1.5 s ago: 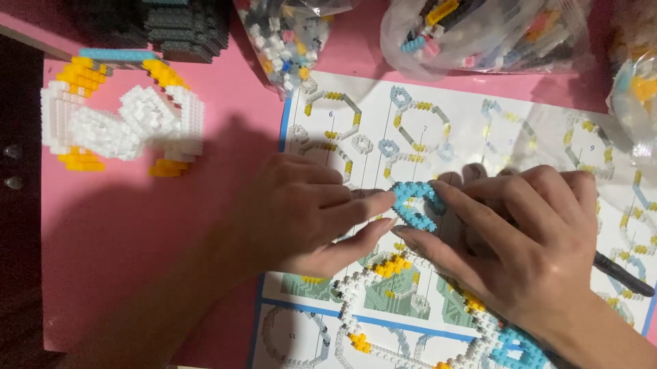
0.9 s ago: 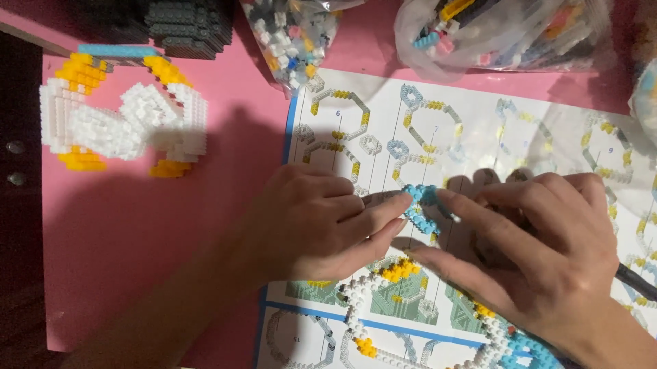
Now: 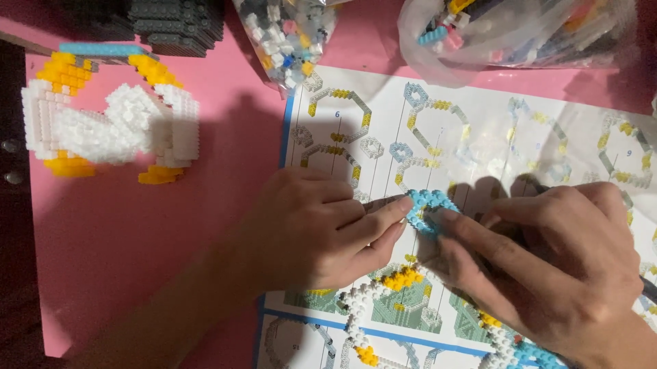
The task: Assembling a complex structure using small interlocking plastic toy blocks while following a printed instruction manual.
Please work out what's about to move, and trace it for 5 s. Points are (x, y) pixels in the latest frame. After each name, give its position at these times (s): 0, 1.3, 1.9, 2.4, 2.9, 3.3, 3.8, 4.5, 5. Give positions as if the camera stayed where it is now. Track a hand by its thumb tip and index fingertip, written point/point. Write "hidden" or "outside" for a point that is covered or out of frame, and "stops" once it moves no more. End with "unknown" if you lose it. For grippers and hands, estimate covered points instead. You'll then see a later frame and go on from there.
small light-blue block loop: (430, 210) (433, 214) (433, 215) (432, 214) (433, 213) (435, 212) (433, 213) (449, 289) (431, 258)
left hand: (397, 224)/(405, 205) (398, 224)/(403, 206) (397, 224)/(402, 206) (398, 221)/(400, 207) (396, 223)/(403, 208) (397, 223)/(401, 207) (399, 228)/(403, 211) (453, 277)/(468, 241) (448, 250)/(459, 240)
right hand: (436, 240)/(448, 213) (514, 234)/(512, 227) (467, 233)/(486, 208) (457, 232)/(474, 204) (456, 228)/(471, 204) (459, 230)/(474, 204) (420, 264)/(476, 205) (452, 317)/(478, 271) outside

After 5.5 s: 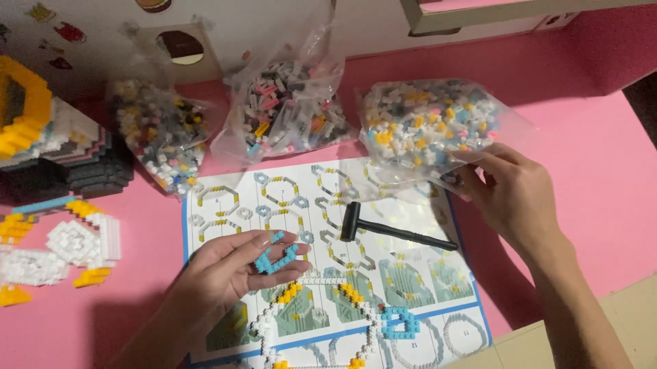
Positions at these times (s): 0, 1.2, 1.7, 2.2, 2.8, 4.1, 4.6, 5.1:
tiny light-blue brick: hidden hidden (476, 191) (288, 254) (288, 249) (291, 240) (295, 240) (302, 242)
left hand: (261, 241)/(286, 241) (263, 240)/(290, 245) (265, 235)/(293, 235) (279, 243)/(306, 252) (274, 247)/(299, 248) (270, 250)/(288, 245) (270, 249)/(289, 244) (266, 253)/(293, 252)
right hand: (462, 167)/(453, 156) (475, 131)/(470, 133) (481, 208)/(479, 205) (305, 262)/(297, 250) (297, 258)/(293, 242) (296, 251)/(291, 234) (300, 247)/(298, 234) (311, 241)/(306, 233)

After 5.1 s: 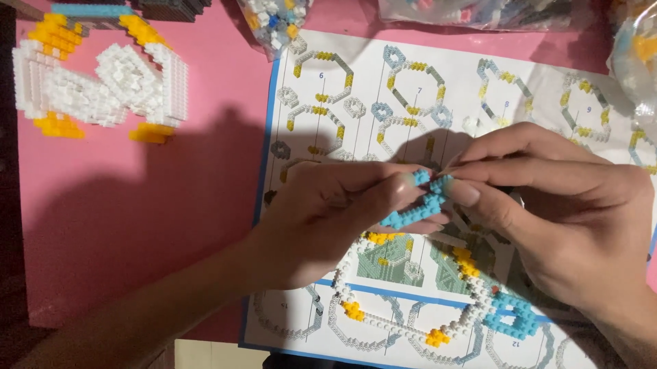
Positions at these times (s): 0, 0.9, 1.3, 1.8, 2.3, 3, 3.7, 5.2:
small light-blue block loop: (416, 200) (418, 203) (418, 205) (417, 208) (418, 209) (417, 209) (418, 211) (402, 170)
left hand: (405, 189)/(434, 197) (397, 202)/(433, 194) (397, 203)/(430, 184) (393, 198)/(426, 203) (393, 202)/(428, 198) (394, 204)/(424, 188) (396, 203)/(425, 190) (401, 177)/(395, 141)
right hand: (460, 186)/(457, 171) (452, 185)/(451, 179) (452, 187)/(450, 178) (452, 188)/(445, 175) (451, 194)/(447, 185) (452, 195)/(446, 188) (452, 197)/(441, 185) (546, 222)/(557, 184)

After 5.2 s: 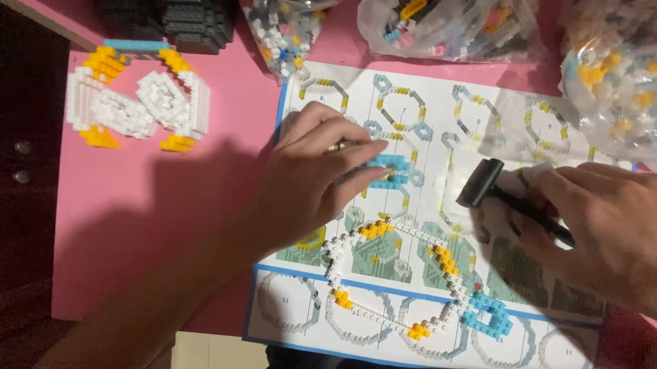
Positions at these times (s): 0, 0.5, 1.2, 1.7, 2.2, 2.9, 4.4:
small light-blue block loop: (388, 171) (384, 177) (383, 178) (383, 178) (383, 177) (383, 177) (300, 155)
black toy hammer tool: (513, 203) (486, 180) (476, 178) (463, 179) (447, 174) (464, 189) (458, 130)
left hand: (388, 178)/(381, 147) (376, 191)/(371, 164) (379, 190)/(367, 165) (379, 195)/(366, 167) (380, 193)/(368, 148) (380, 191)/(374, 150) (294, 171)/(307, 131)
right hand: (524, 226)/(531, 192) (506, 193)/(501, 168) (500, 199)/(474, 163) (488, 203)/(464, 158) (466, 189)/(449, 158) (490, 209)/(469, 176) (460, 138)/(484, 139)

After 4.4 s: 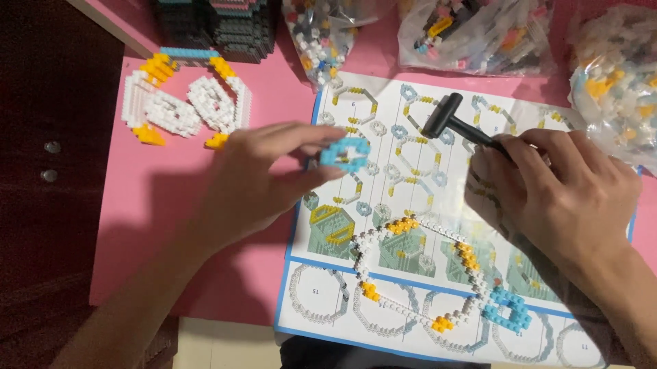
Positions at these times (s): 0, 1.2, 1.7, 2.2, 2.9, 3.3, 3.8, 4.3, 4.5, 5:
small light-blue block loop: (345, 155) (375, 152) (375, 152) (375, 155) (392, 187) (401, 195) (387, 164) (396, 157) (397, 157) (379, 153)
black toy hammer tool: (480, 138) (523, 181) (533, 246) (457, 221) (496, 205) stops
left hand: (343, 168)/(349, 135) (387, 192)/(355, 137) (389, 197)/(357, 144) (380, 205)/(376, 132) (384, 220)/(380, 157) (397, 221)/(399, 165) (365, 147)/(362, 151) (402, 185)/(369, 137) (395, 180)/(377, 141) (376, 176)/(380, 120)
right hand: (482, 146)/(505, 147) (505, 207)/(542, 213) (502, 237)/(537, 248) (490, 244)/(445, 229) (465, 236)/(460, 219) (444, 220)/(443, 202) (440, 217)/(442, 202) (434, 219)/(441, 207) (434, 219)/(442, 207) (435, 227)/(440, 210)

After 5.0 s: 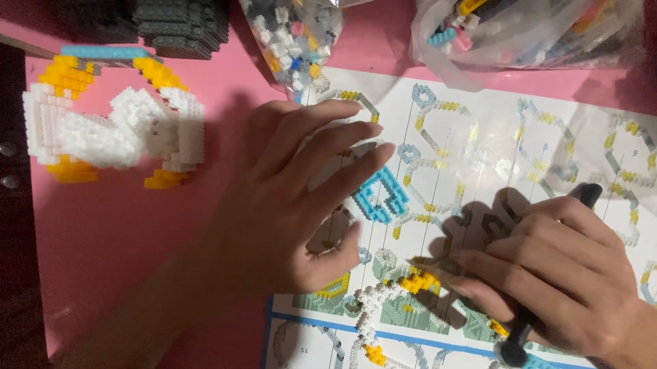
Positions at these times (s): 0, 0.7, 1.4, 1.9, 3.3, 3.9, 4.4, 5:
black toy hammer tool: (549, 279) (509, 280) (472, 290) (459, 277) (466, 280) (467, 276) (456, 267) (446, 261)
left hand: (376, 219)/(380, 156) (392, 232)/(362, 166) (391, 231)/(359, 173) (392, 229)/(357, 174) (390, 232)/(357, 175) stops
right hand: (455, 295)/(461, 263) (492, 338)/(493, 295) (457, 344)/(463, 301) (442, 309)/(439, 290) (443, 303)/(449, 293) (471, 326)/(451, 289) (456, 317)/(437, 280) (451, 332)/(425, 265)

